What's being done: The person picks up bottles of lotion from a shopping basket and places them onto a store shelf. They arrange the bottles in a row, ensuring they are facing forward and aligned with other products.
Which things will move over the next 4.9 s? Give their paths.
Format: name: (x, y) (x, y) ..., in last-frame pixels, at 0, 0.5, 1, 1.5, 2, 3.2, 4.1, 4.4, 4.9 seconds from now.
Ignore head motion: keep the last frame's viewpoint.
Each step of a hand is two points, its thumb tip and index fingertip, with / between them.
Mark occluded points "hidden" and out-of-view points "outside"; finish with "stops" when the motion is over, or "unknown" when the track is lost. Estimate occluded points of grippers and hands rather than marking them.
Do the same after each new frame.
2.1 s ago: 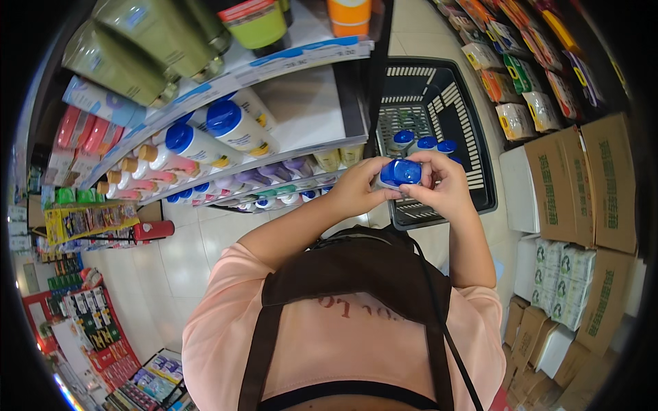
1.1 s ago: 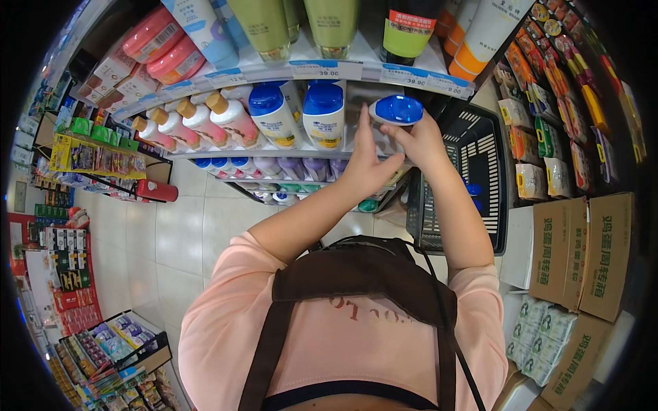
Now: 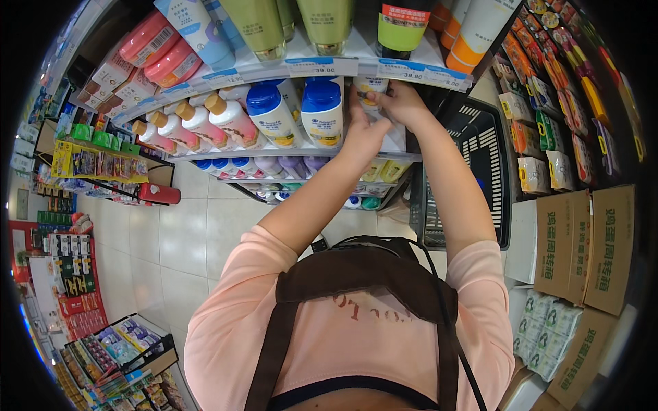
white bottle with blue cap: (479, 200) (479, 200) (479, 200) (476, 200) (469, 202) (464, 205) (415, 139) (388, 105) (374, 99)
left hand: (388, 124)/(354, 86) (412, 196)/(422, 158) (465, 225)/(468, 216) (474, 214)/(464, 191) (464, 210)/(464, 207) (453, 221)/(459, 195) (398, 191)/(374, 128) (390, 175)/(362, 118) (388, 168)/(362, 114)
right hand: (366, 96)/(373, 81) (423, 157)/(421, 138) (474, 214)/(477, 210) (467, 210)/(478, 195) (463, 212)/(466, 200) (456, 225)/(468, 200) (398, 156)/(408, 132) (379, 131)/(385, 111) (372, 119)/(382, 97)

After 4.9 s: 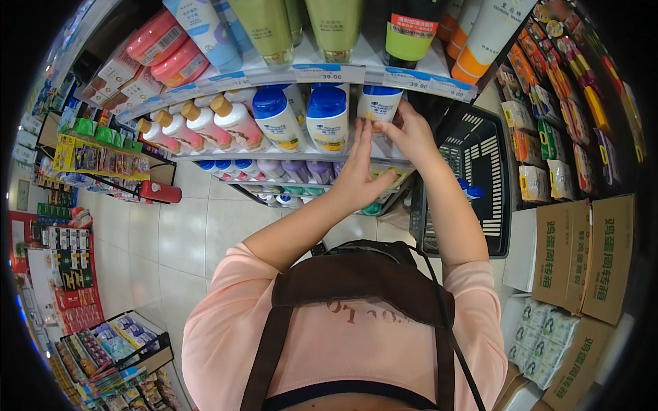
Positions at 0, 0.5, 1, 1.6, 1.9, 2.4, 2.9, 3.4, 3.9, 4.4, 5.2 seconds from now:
white bottle with blue cap: (437, 176) (437, 176) (437, 176) (437, 176) (437, 176) (438, 175) (437, 181) (451, 192) (456, 207) (427, 195) (391, 134)
left hand: (390, 175)/(365, 120) (388, 174)/(367, 123) (392, 194)/(395, 149) (447, 220)/(452, 207) (449, 192)/(440, 172) (442, 185)/(434, 169) (442, 189)/(431, 172) (444, 200)/(447, 176) (441, 227)/(446, 203) (411, 219)/(414, 185) unknown
right hand: (375, 125)/(385, 104) (373, 125)/(383, 102) (393, 139)/(403, 115) (464, 212)/(466, 209) (448, 195)/(453, 187) (439, 185)/(444, 165) (437, 186)/(438, 176) (448, 200)/(455, 189) (457, 219)/(466, 195) (415, 220)/(422, 191) (381, 158)/(390, 130)

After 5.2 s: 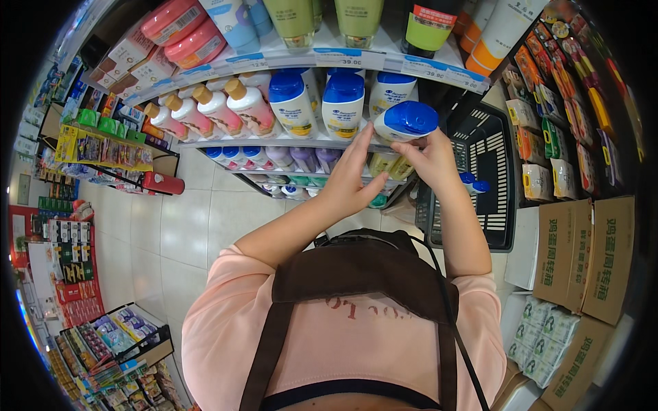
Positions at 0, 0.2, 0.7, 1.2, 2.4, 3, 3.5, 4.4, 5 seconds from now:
white bottle with blue cap: (404, 122) (402, 118) (398, 113) (394, 110) stops
white bottle with blue cap: (466, 179) (466, 179) (466, 179) (466, 179) (466, 179) (461, 180) (457, 182) (472, 194) (469, 187)
right hand: (394, 146)/(403, 119) (393, 145)/(402, 117) (390, 140)/(399, 115) (390, 137)/(397, 116) (471, 202)/(477, 195) (457, 190)/(467, 175) (456, 190)/(462, 179) (476, 201)/(487, 188) (459, 204)/(476, 178)

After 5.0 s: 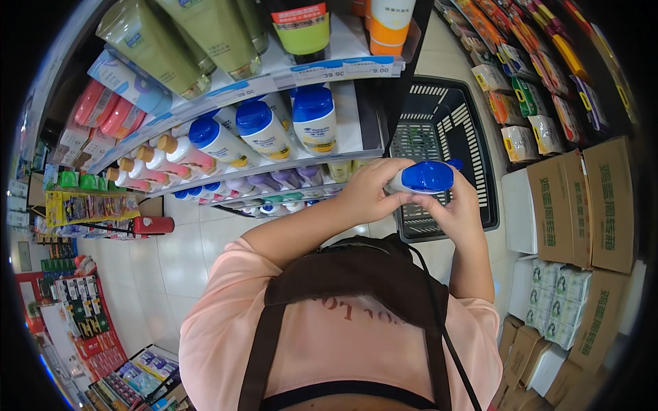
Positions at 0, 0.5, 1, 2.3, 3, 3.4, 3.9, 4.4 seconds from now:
white bottle with blue cap: (421, 179) (412, 146) (380, 113) (361, 100) (356, 102) stops
left hand: (411, 200)/(413, 166) (382, 196)/(364, 139) (379, 177)/(345, 118) (383, 177)/(368, 121) (382, 174)/(371, 120) unknown
right hand: (414, 199)/(428, 167) (398, 164)/(414, 127) (377, 132)/(385, 102) (359, 96)/(367, 77) (366, 93)/(370, 80) (360, 95)/(370, 79) (357, 94)/(369, 79) (421, 165)/(428, 134)

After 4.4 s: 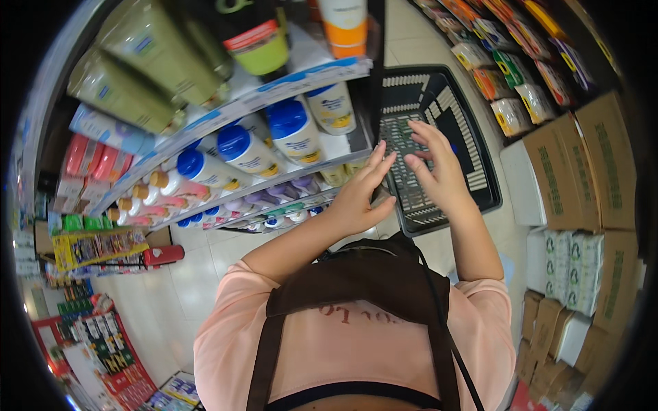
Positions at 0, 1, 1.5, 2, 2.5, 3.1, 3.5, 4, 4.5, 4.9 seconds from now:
white bottle with blue cap: hidden (443, 153) (435, 162) (435, 167) (412, 169) (366, 144) (342, 130) (340, 122) stops
left hand: (391, 199)/(395, 152) (437, 168)/(432, 147) (428, 173)/(423, 157) (429, 183)/(429, 160) (413, 194)/(408, 164) (370, 203)/(342, 148) (360, 197)/(332, 145) unknown
right hand: (410, 158)/(412, 126) (443, 162)/(448, 145) (435, 170)/(437, 157) (436, 178)/(439, 163) (416, 184)/(421, 153) (380, 161)/(387, 113) (357, 141)/(359, 98) (351, 128)/(351, 93) (351, 117)/(351, 88) (354, 115)/(353, 89)

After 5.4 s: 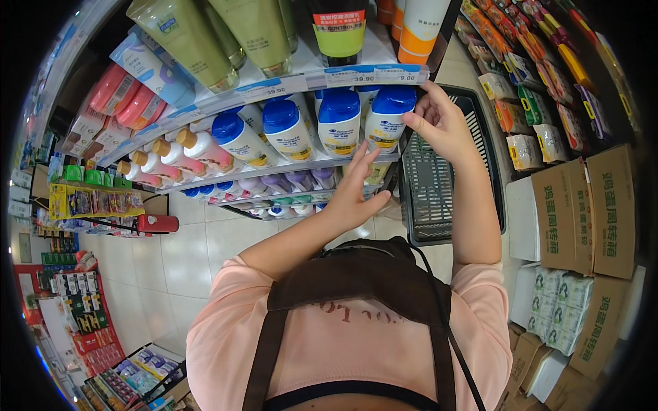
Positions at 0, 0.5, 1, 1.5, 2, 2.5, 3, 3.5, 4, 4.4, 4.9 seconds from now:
left hand: (385, 194)/(379, 148) (384, 198)/(377, 152) (381, 200)/(376, 154) (378, 201)/(372, 158) (392, 178)/(408, 144) (402, 154)/(406, 101) (379, 131)/(398, 95) (383, 131)/(404, 97) (385, 128)/(407, 95) (386, 122)/(406, 93) (389, 123)/(406, 92)
right hand: (402, 119)/(411, 84) (397, 118)/(409, 91) (412, 87)/(413, 78) (408, 90)/(406, 81) (404, 88)/(416, 81) (406, 88)/(412, 79) (403, 90)/(401, 77) (407, 94)/(402, 80) (409, 94)/(404, 79) stops

